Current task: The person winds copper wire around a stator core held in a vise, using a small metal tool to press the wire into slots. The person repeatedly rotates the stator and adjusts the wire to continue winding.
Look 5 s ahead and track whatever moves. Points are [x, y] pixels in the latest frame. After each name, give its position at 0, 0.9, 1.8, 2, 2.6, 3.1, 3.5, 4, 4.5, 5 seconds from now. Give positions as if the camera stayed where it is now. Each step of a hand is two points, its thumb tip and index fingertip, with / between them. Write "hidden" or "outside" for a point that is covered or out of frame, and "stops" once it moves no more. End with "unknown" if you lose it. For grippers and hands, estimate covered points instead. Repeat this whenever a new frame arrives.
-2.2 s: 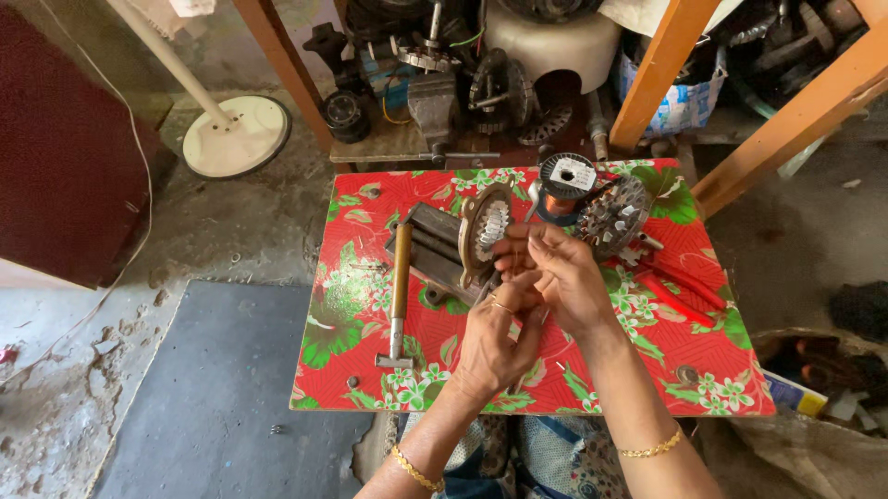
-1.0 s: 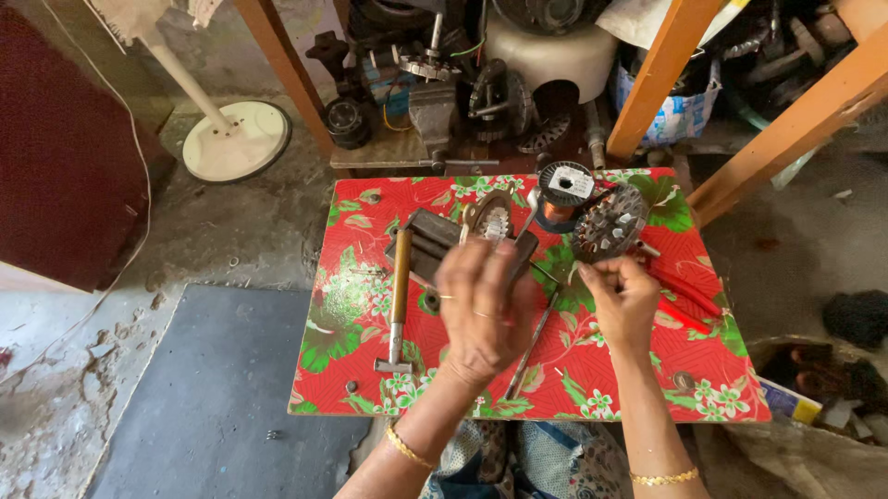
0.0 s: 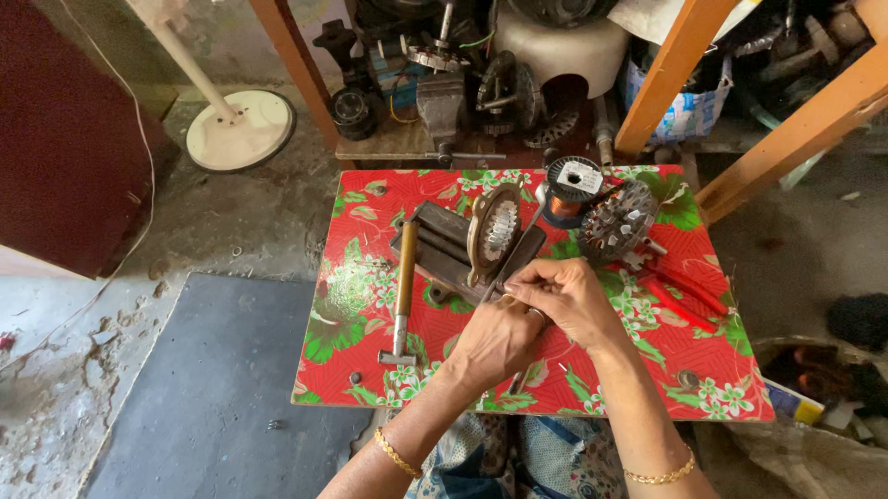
thin copper wire strand: [505, 287] [509, 300] [497, 229] [498, 229] [497, 231] [501, 235] [511, 236] [509, 238] [522, 234] [519, 234]
left hand: [533, 331]/[536, 322] [539, 334]/[543, 332] [476, 235]/[479, 223] [481, 226]/[480, 221] [486, 226]/[482, 221] [467, 213]/[462, 223] [449, 230]/[441, 235] [437, 204]/[444, 207] [478, 238]/[476, 239] [480, 243]/[477, 244]
right hand: [513, 288]/[508, 288] [519, 305]/[518, 304] [501, 232]/[502, 226] [500, 231]/[506, 231] [499, 232]/[502, 225] [508, 235]/[512, 228] [517, 237]/[520, 242] [515, 238]/[521, 247] [530, 238]/[532, 241] [528, 240]/[530, 242]

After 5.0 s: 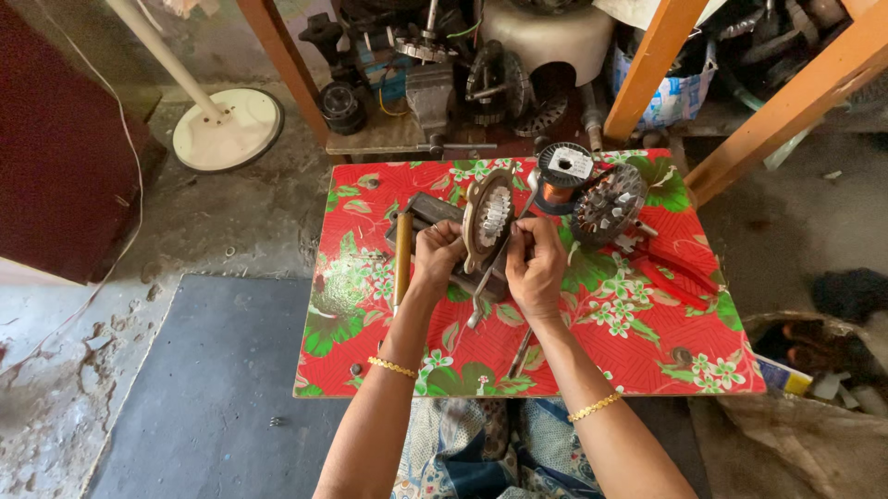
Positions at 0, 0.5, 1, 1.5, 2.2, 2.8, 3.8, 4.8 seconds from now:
left hand: [471, 235]/[468, 237] [474, 238]/[477, 239] [473, 242]/[476, 242] [471, 248]/[474, 248] [470, 251]/[474, 249] [476, 251]/[476, 252] [462, 243]/[459, 236] [417, 301]/[382, 284]

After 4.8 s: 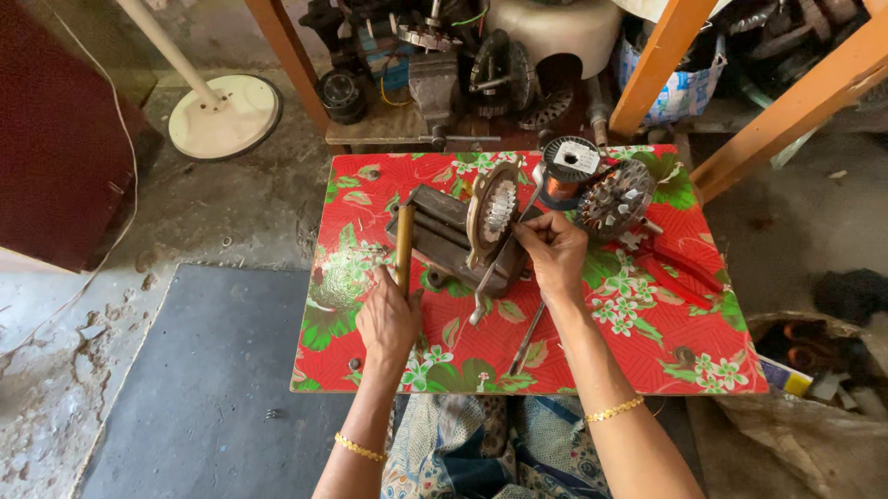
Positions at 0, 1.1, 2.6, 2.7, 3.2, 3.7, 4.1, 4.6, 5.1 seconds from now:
hammer with wooden handle: [402, 276] [473, 204] [465, 239] stops
thin copper wire strand: [512, 226] [512, 225] [549, 257] [552, 248] [518, 225] [520, 231] [520, 231] [507, 233] [505, 235]
left hand: [417, 291]/[382, 273] [470, 216]/[463, 215] [534, 265]/[533, 255] [531, 264]/[531, 251] [520, 252]/[523, 239] [517, 250]/[520, 235] [519, 256]/[518, 227] [490, 255]/[488, 240] [468, 208]/[469, 198]
right hand: [518, 226]/[525, 230] [517, 225]/[525, 230] [558, 265]/[560, 266] [561, 253]/[561, 253] [531, 229]/[516, 227] [526, 242]/[520, 230] [527, 242]/[519, 233] [518, 234]/[519, 229] [510, 241]/[511, 236]

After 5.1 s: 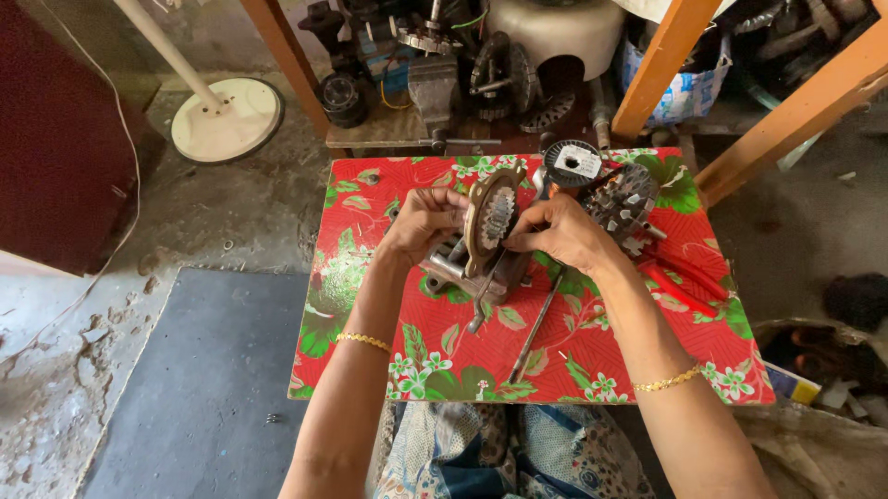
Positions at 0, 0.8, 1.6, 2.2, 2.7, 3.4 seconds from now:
thin copper wire strand: [504, 243] [499, 242] [509, 221] [517, 232] [526, 240] [502, 225]
left hand: [466, 214]/[468, 204] [474, 220]/[480, 208] [473, 228]/[477, 220] stops
right hand: [509, 249]/[510, 243] [506, 248]/[504, 243] [515, 225]/[517, 233] [524, 235]/[524, 242] [540, 243]/[534, 242] [517, 238]/[511, 225]

